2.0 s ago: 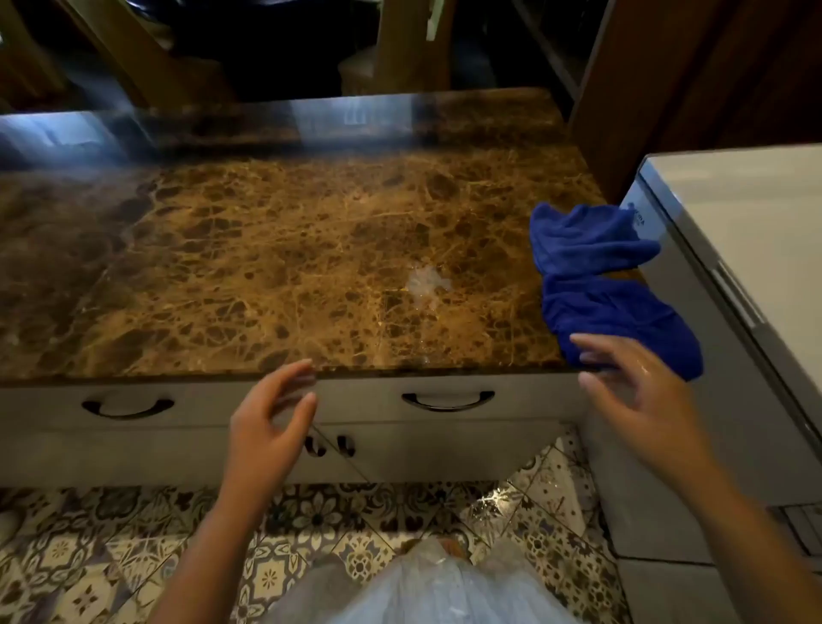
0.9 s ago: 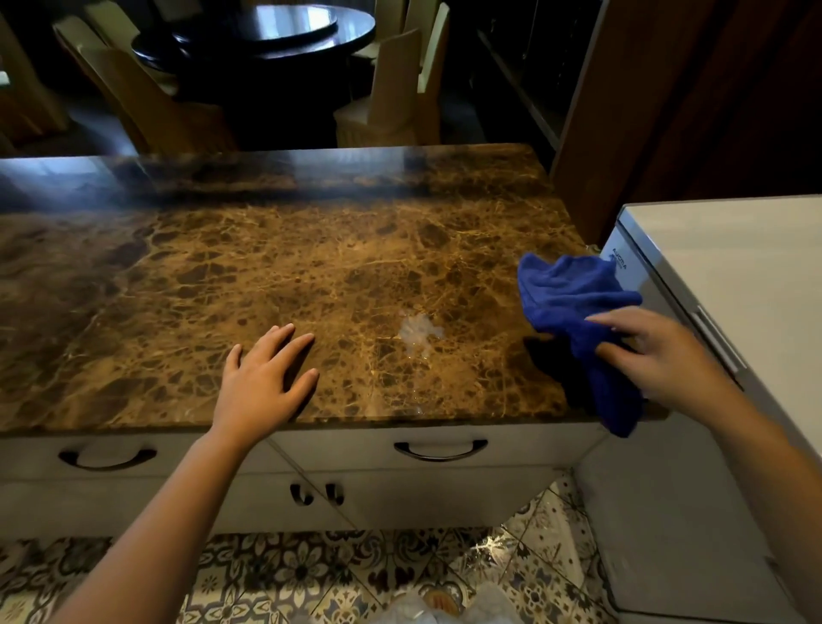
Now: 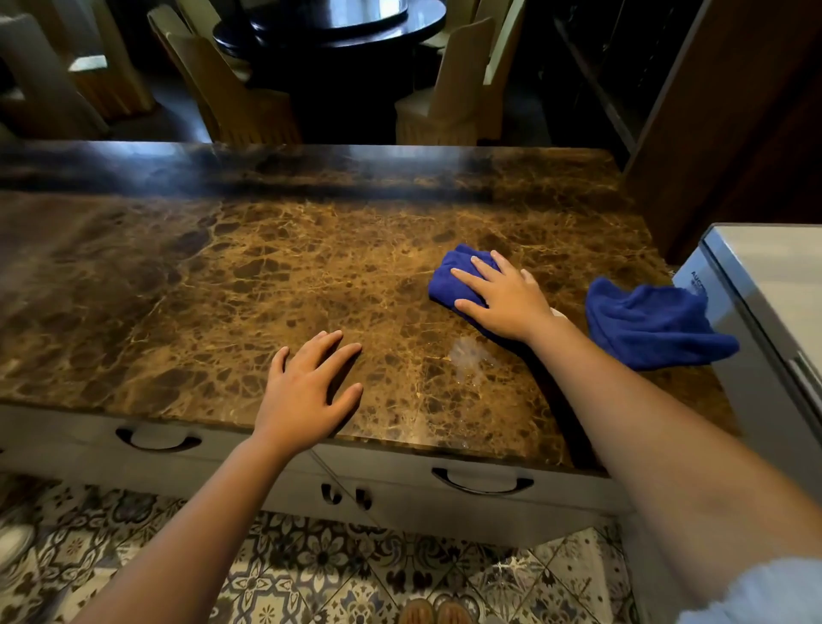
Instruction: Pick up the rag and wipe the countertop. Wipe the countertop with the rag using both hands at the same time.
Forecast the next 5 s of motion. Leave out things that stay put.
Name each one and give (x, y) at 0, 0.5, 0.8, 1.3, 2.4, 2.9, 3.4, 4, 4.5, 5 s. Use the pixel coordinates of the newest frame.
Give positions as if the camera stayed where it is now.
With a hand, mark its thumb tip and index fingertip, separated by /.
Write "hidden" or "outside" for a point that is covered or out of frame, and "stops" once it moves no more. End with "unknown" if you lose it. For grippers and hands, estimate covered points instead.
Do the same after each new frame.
dark blue rag: (473, 283) (433, 406) (453, 461) (640, 475) (681, 430) (696, 428) stops
lighter blue rag: (652, 324) (652, 324) (652, 324) (652, 324) (652, 324) (665, 327) (645, 326) (424, 270) (349, 312) (352, 287)
left hand: (359, 381)/(357, 340) (359, 382)/(357, 340) (358, 383)/(356, 340) (359, 382)/(357, 340) (365, 375)/(360, 336) (650, 333)/(670, 299) (641, 336)/(661, 316) (414, 293)/(422, 264) (365, 332)/(362, 297) (385, 298)/(385, 262)
right hand: (455, 298)/(455, 267) (422, 443)/(406, 405) (451, 495)/(437, 465) (613, 447)/(615, 407) (654, 439)/(643, 386) (653, 434)/(645, 387) (655, 435)/(646, 383) (589, 400)/(572, 351) (608, 397)/(593, 348) (613, 395)/(607, 355)

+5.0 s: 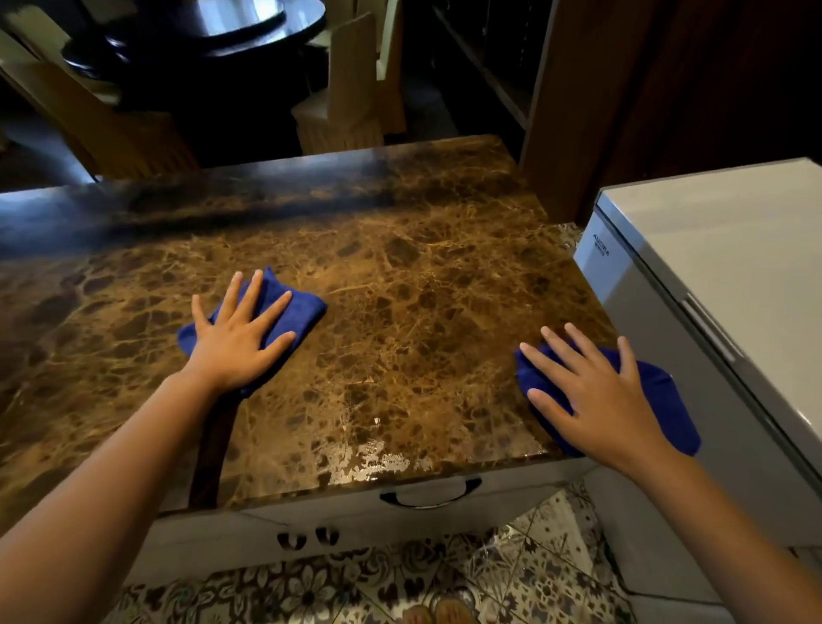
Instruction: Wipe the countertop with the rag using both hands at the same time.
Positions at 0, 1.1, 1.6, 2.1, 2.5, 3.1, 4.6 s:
lighter blue rag: (254, 325) (365, 478) (242, 349) (332, 294) (421, 365) (434, 480) (490, 444)
left hand: (292, 331)/(287, 289) (390, 512)/(412, 473) (227, 339)/(253, 329) (373, 296)/(374, 264) (456, 397)/(475, 353) (462, 528)/(485, 488) (502, 481)/(534, 442)
right hand: (531, 384)/(522, 342) (530, 387)/(520, 346) (532, 386)/(521, 346) (529, 386)/(520, 347) (532, 388)/(520, 346) (536, 387)/(521, 345) (552, 380)/(520, 344)

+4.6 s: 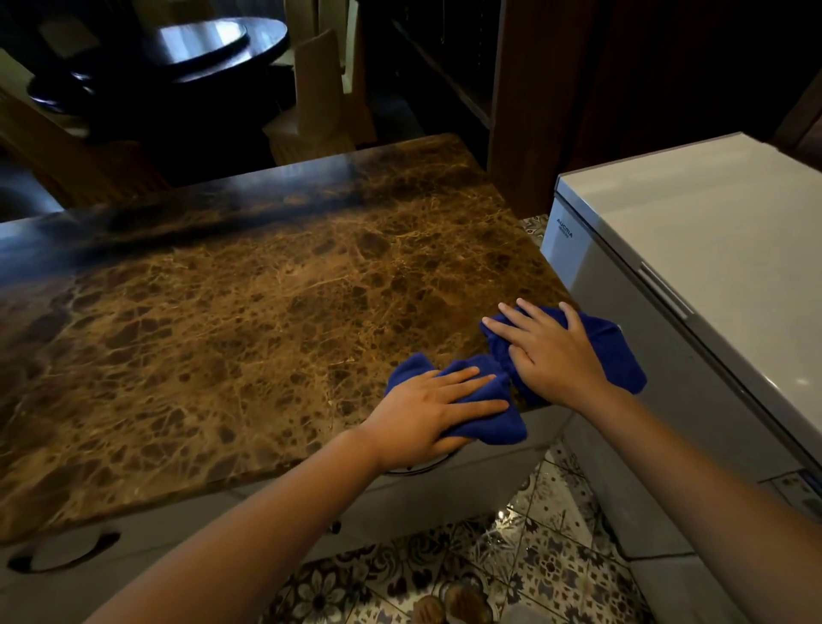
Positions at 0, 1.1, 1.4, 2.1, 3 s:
lighter blue rag: (459, 398) (484, 238) (513, 244) (515, 254) (504, 262)
left hand: (475, 432)/(501, 396) (487, 262)/(495, 226) (519, 261)/(533, 234) (516, 275)/(531, 250) (329, 315)/(324, 308)
right hand: (514, 341)/(484, 314) (514, 339)/(485, 312) (509, 342)/(487, 316) (500, 340)/(488, 312) (492, 338)/(488, 317)

